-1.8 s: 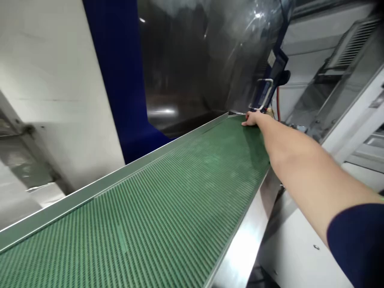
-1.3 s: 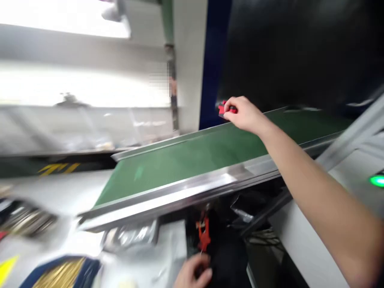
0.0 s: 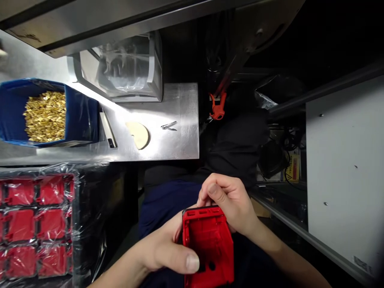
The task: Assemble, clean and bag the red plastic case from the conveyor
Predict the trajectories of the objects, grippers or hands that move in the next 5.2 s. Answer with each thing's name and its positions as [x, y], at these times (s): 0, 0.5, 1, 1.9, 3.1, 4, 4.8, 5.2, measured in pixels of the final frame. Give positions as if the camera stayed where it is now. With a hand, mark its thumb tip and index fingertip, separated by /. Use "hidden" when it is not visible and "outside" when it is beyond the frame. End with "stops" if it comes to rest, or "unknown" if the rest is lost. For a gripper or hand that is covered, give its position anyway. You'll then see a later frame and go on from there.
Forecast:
red plastic case with black trim: [208, 247] [204, 243] [202, 240] [187, 233] [204, 233] [203, 226] [205, 222] [205, 222]
metal nail clipper: [169, 126] [169, 126] [169, 126] [167, 128] [200, 206] [196, 197] [201, 191] [195, 196]
left hand: [199, 271]/[222, 233] [196, 244]/[216, 212] [191, 234]/[214, 209] [148, 225]/[206, 208] [190, 229]/[215, 201] [189, 219]/[211, 201] [194, 227]/[213, 204] [196, 224]/[215, 209]
right hand: [205, 186]/[203, 203] [207, 178]/[203, 197] [213, 169]/[209, 192] [168, 133]/[168, 124] [203, 212]/[194, 206] [204, 197]/[196, 191] [207, 195]/[201, 187] [205, 202]/[196, 197]

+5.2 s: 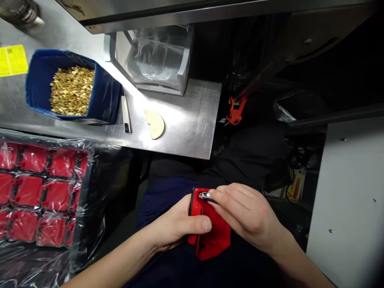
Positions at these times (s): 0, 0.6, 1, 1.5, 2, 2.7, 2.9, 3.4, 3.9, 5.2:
red plastic case with black trim: [210, 224] [209, 225] [209, 224] [209, 231] [196, 195] [203, 191] [208, 193] [203, 199] [204, 198] [204, 202]
metal nail clipper: [206, 196] [206, 195] [225, 174] [187, 122] stops
left hand: [214, 225]/[228, 213] [215, 225]/[223, 218] [212, 224]/[225, 213] [209, 235]/[215, 183] [187, 168]/[198, 170] [194, 167]/[204, 165] [208, 191]/[215, 178] [201, 178]/[213, 184] [202, 180]/[212, 184] [201, 189]/[212, 185]
right hand: [216, 203]/[209, 197] [218, 203]/[209, 195] [227, 178]/[228, 172] [184, 127]/[189, 121] [207, 221]/[202, 206] [207, 206]/[203, 209] [209, 201]/[202, 199] [207, 204]/[203, 207] [214, 190]/[214, 199] [212, 191]/[208, 191]

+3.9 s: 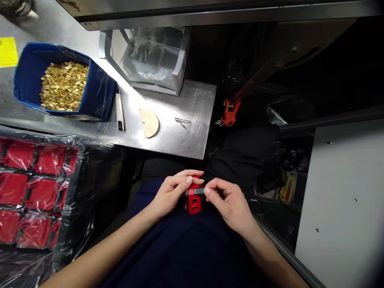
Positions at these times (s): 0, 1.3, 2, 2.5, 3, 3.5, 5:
red plastic case with black trim: [195, 197] [195, 200] [196, 194] [197, 194] [196, 194] [196, 194] [195, 182]
left hand: [193, 179]/[204, 184] [192, 188]/[203, 184] [193, 188]/[199, 169] [195, 190]/[199, 169] [194, 191]/[201, 183] [194, 191]/[201, 182] [192, 171]/[200, 161]
right hand: [205, 189]/[205, 198] [203, 190]/[199, 190] [205, 192]/[202, 197] [213, 185]/[214, 191] [207, 189]/[205, 194] [206, 189]/[206, 195] [196, 189]/[190, 188]

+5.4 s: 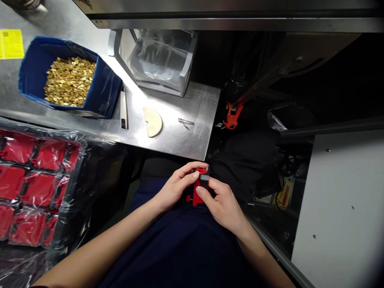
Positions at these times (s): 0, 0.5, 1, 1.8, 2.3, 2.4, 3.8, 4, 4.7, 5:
red plastic case with black trim: [200, 187] [206, 176] [202, 198] [154, 196] [164, 189] [164, 189] [164, 185] [163, 186] [164, 183] [165, 183]
cream half-round sponge: [154, 122] [154, 122] [154, 122] [150, 134] [161, 199] [167, 195] [169, 193] [168, 195] [176, 184] [178, 183]
left hand: [200, 175]/[207, 166] [208, 201]/[202, 155] [172, 174]/[197, 162] [144, 172]/[164, 172] [161, 163]/[174, 169] [162, 163]/[175, 169] [166, 160]/[175, 170] [165, 161]/[175, 169] stops
right hand: [198, 188]/[193, 188] [221, 168]/[213, 170] [213, 180]/[201, 176] [153, 137]/[158, 135] [174, 202]/[168, 196] [178, 197]/[170, 191] [184, 190]/[175, 187] [182, 193]/[176, 189] [181, 189]/[177, 186] [182, 188]/[178, 185]

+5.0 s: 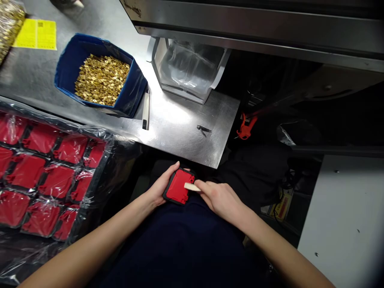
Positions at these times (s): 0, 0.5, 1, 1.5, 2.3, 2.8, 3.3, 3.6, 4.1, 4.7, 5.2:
red plastic case with black trim: [179, 186] [178, 185] [180, 187] [180, 190] [177, 193] [178, 196] [185, 197] [188, 195] [197, 225] [191, 212] [179, 202]
cream half-round sponge: [192, 187] [188, 183] [185, 193] [192, 192] [168, 129] stops
orange air blow gun: [246, 126] [246, 126] [246, 126] [246, 126] [246, 126] [241, 129] [215, 199] [218, 208] [244, 188] [249, 161] [236, 130]
left hand: [180, 163]/[190, 171] [180, 162]/[190, 171] [180, 163]/[191, 171] [181, 163]/[190, 172] [170, 170]/[184, 168] [169, 170]/[185, 166] [177, 178]/[180, 165] [184, 183]/[181, 165] [174, 205]/[190, 167] [187, 227]/[198, 169] [176, 180]/[189, 168]
right hand: [197, 192]/[192, 189] [197, 191]/[192, 186] [196, 195]/[191, 191] [196, 195]/[191, 192] [241, 134]/[236, 134] [247, 129]/[240, 121] [228, 203]/[232, 202] [233, 212]/[238, 211] [251, 196]/[266, 199] [246, 160]/[240, 153] [245, 126]/[238, 119]

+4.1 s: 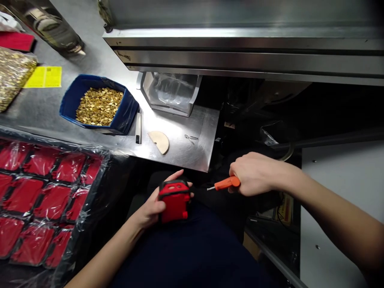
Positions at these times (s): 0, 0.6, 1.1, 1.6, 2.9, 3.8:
red plastic case with black trim: [175, 202] [177, 199] [170, 194] [187, 175] [206, 152] [206, 152]
orange air blow gun: [228, 183] [233, 160] [223, 136] [230, 130] stops
small clear plastic bag: hidden hidden hidden hidden [173, 91] [243, 155]
left hand: [165, 203]/[181, 172] [178, 222]/[188, 173] [168, 184]/[181, 174] [176, 161]/[187, 159] [174, 85]/[171, 92] [224, 160]/[222, 164]
right hand: [235, 189]/[248, 190] [231, 160]/[225, 155] [229, 131]/[223, 127] [200, 180]/[195, 195] [225, 172]/[216, 181] [228, 156]/[223, 162]

